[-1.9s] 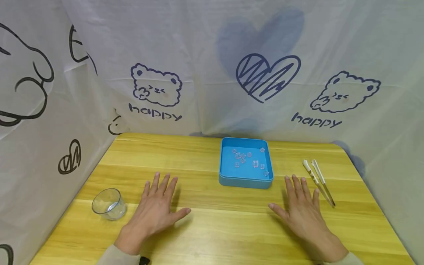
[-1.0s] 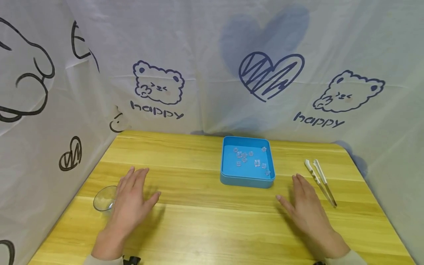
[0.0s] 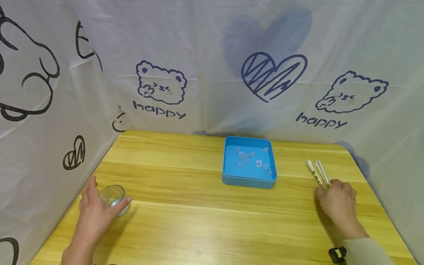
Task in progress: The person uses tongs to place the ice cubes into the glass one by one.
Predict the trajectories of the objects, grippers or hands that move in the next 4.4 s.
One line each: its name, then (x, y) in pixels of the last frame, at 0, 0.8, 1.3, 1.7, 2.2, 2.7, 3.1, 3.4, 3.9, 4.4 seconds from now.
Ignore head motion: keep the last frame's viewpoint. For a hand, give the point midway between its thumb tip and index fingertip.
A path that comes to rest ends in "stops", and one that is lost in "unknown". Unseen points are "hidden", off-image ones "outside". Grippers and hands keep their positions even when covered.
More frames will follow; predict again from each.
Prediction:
clear drinking glass: (115, 201) (115, 200) (113, 201) (113, 199) (114, 200) (116, 199) (118, 198) (126, 198) (142, 196) (164, 196)
left hand: (116, 183) (116, 188) (118, 193) (120, 193) (119, 193) (120, 192) (124, 192) (131, 191) (146, 189) (168, 189)

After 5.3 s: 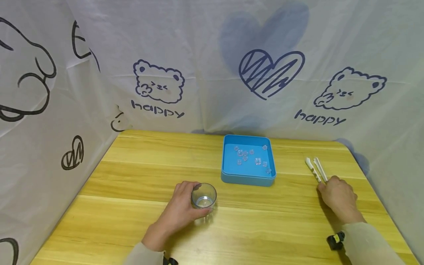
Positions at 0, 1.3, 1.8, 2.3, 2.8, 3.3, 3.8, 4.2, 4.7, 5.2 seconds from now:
clear drinking glass: (204, 199) (225, 199) stops
left hand: (204, 194) (223, 194) stops

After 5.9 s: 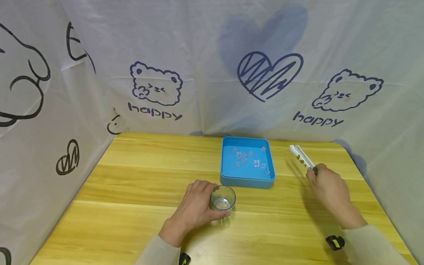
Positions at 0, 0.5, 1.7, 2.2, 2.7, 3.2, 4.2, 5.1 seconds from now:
white tongs: (307, 162) (280, 160) (259, 162) (254, 165) (251, 167) stops
right hand: (308, 172) (283, 169) (266, 168) (260, 171) (257, 172) (256, 172) (258, 173) (262, 177)

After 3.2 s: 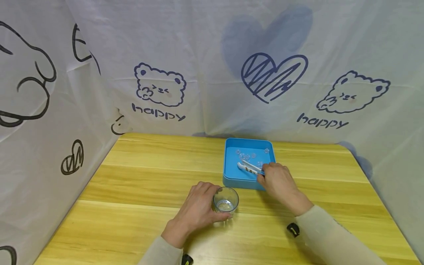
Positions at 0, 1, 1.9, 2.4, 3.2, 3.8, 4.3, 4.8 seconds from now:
white tongs: (254, 169) (255, 170) (257, 171) (256, 178) (247, 199) stops
clear ice cube: (240, 165) (241, 164) (241, 162) (238, 169) (226, 190) stops
right hand: (259, 174) (261, 175) (265, 179) (264, 185) (256, 205) stops

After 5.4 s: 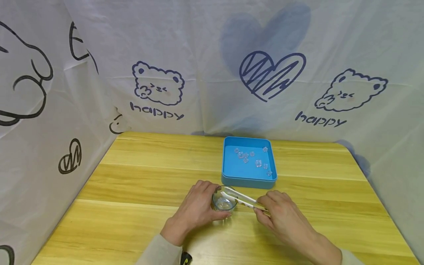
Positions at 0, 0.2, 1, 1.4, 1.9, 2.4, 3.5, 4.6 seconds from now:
white tongs: (244, 199) (245, 200) (245, 200) (249, 190) (259, 171) (268, 159) (262, 161) (258, 164)
right hand: (253, 204) (253, 204) (253, 203) (258, 194) (267, 177) (274, 167) (268, 168) (264, 169)

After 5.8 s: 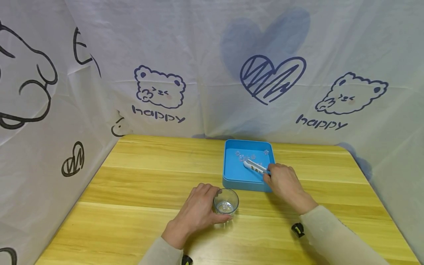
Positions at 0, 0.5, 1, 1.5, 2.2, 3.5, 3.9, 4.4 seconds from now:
white tongs: (259, 169) (259, 169) (261, 167) (262, 168) (258, 178) (245, 203) stops
clear ice cube: (246, 163) (245, 163) (247, 161) (247, 160) (239, 168) (224, 194) stops
right hand: (264, 174) (264, 174) (268, 174) (269, 177) (264, 186) (253, 207) stops

